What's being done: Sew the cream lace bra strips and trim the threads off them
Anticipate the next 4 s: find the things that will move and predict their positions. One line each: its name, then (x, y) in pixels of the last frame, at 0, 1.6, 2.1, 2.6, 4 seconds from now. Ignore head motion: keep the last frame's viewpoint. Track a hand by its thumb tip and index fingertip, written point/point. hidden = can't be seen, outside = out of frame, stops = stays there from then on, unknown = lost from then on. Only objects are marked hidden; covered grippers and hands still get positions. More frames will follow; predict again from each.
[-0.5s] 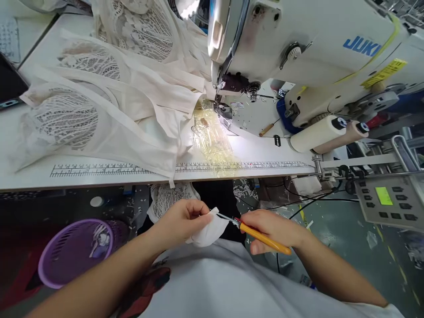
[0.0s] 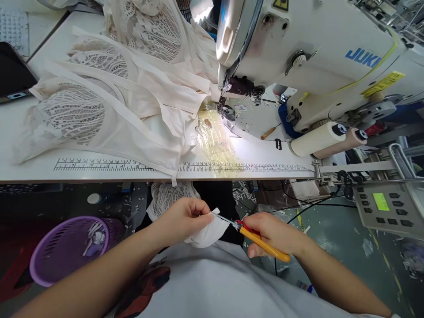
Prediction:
red and orange handled scissors: (249, 232) (332, 250) (349, 236) (274, 218) (227, 257)
cream lace bra: (195, 216) (213, 208) (146, 235) (196, 205) (196, 205)
cream lace bra: (96, 125) (96, 125) (96, 125) (96, 125) (147, 249)
left hand: (220, 219)/(206, 228) (187, 219)/(197, 199) (16, 306)/(26, 284) (137, 222)/(152, 212) unknown
right hand: (240, 258)/(258, 239) (264, 236)/(268, 236) (313, 219)/(318, 226) (258, 214)/(262, 218) (208, 277)/(213, 262)

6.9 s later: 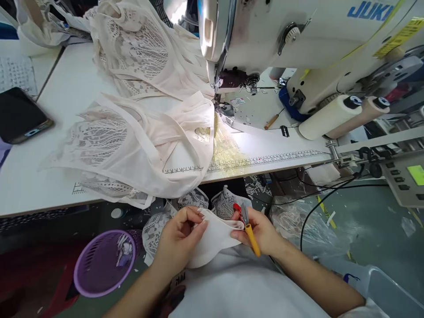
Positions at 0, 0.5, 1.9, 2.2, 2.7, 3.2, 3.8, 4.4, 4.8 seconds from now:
red and orange handled scissors: (247, 226) (253, 229) (252, 225) (251, 230) (262, 219) (251, 229) (242, 229) (264, 230) (262, 233)
cream lace bra: (202, 238) (206, 240) (208, 236) (208, 241) (215, 239) (232, 240) (217, 226) (223, 231) (217, 234)
left hand: (209, 222)/(198, 227) (212, 220)/(206, 220) (202, 221)/(199, 220) (200, 226)/(195, 227) (213, 215)/(207, 218) (233, 233)/(233, 238) (220, 216)/(218, 221) (232, 221)/(223, 230) (231, 219)/(223, 232)
right hand: (229, 240)/(234, 226) (233, 231)/(239, 230) (231, 224)/(237, 226) (233, 229)/(242, 233) (242, 223)/(248, 234) (234, 232)/(243, 235) (227, 227)/(237, 227) (256, 250)/(261, 237) (251, 258)/(270, 239)

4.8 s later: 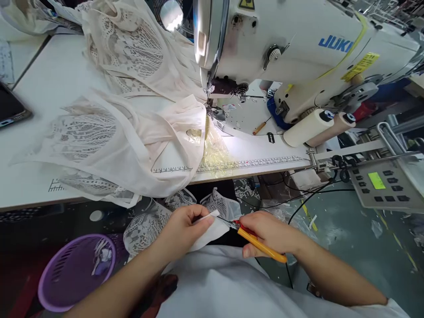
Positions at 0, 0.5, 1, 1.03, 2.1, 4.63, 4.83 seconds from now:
red and orange handled scissors: (246, 233) (243, 231) (240, 228) (239, 227) hidden (219, 175) (244, 198)
cream lace bra: (202, 233) (202, 234) (206, 226) (206, 226) (195, 219) (209, 200) (209, 200)
cream lace bra: (119, 141) (119, 141) (119, 141) (119, 141) (119, 141) (42, 181) (95, 264)
left hand: (216, 218)/(208, 231) (214, 218)/(207, 230) (211, 212)/(210, 222) (211, 213)/(210, 222) (176, 234)/(183, 206) unknown
right hand: (235, 257)/(254, 238) (230, 240)/(251, 236) (222, 230)/(226, 222) (220, 229)/(225, 223) unknown

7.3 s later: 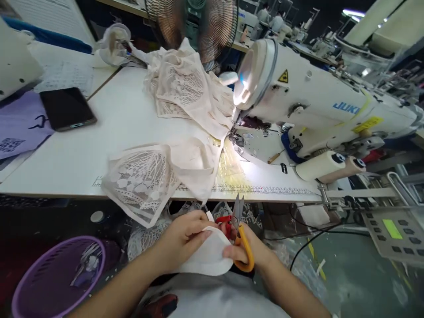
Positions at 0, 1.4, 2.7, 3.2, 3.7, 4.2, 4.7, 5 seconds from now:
red and orange handled scissors: (238, 231) (253, 250) (251, 256) (246, 254) (259, 260) (275, 267) stops
cream lace bra: (202, 252) (214, 247) (226, 253) (226, 240) (240, 252) (234, 249) stops
left hand: (210, 231)/(220, 234) (216, 231)/(208, 208) (237, 242)/(229, 245) (235, 230)/(229, 235) (253, 237)/(242, 236) (246, 233)/(235, 223) (246, 234)/(236, 222) (249, 237)/(242, 238)
right hand: (226, 257)/(227, 240) (237, 248)/(243, 249) (235, 267)/(242, 254) (230, 252)/(240, 251) unknown

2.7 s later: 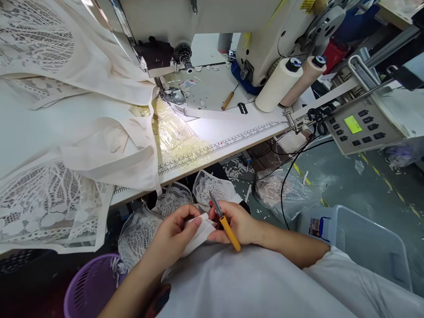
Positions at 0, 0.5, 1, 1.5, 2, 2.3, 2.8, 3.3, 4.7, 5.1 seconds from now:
red and orange handled scissors: (223, 222) (220, 221) (231, 221) (245, 222) (247, 221) (247, 221) (249, 219) (244, 208) (239, 217) (239, 218)
cream lace bra: (195, 234) (192, 222) (199, 234) (200, 228) (201, 228) (200, 230) (201, 232) (200, 229) (194, 227) (195, 227)
left hand: (204, 218)/(200, 222) (195, 209)/(194, 215) (208, 213)/(201, 213) (206, 208)/(197, 200) (207, 209)/(198, 199) (209, 211)/(207, 213) (214, 212)/(207, 224) (210, 211)/(208, 218) (202, 208)/(198, 210) (202, 208)/(198, 210)
right hand: (204, 244)/(216, 223) (201, 230)/(214, 221) unknown

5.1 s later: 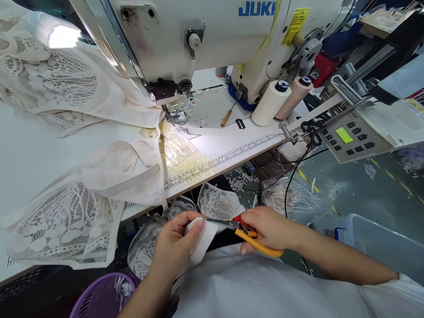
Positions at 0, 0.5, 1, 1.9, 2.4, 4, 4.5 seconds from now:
red and orange handled scissors: (243, 231) (251, 222) (230, 234) hidden hidden (229, 271) (218, 235)
cream lace bra: (200, 240) (202, 239) (197, 246) (159, 255) (134, 261) stops
cream lace bra: (86, 199) (86, 199) (86, 199) (86, 199) (86, 199) (174, 291) (173, 289)
right hand: (235, 259)/(249, 235) (237, 250)/(238, 223) (211, 235)/(225, 230) unknown

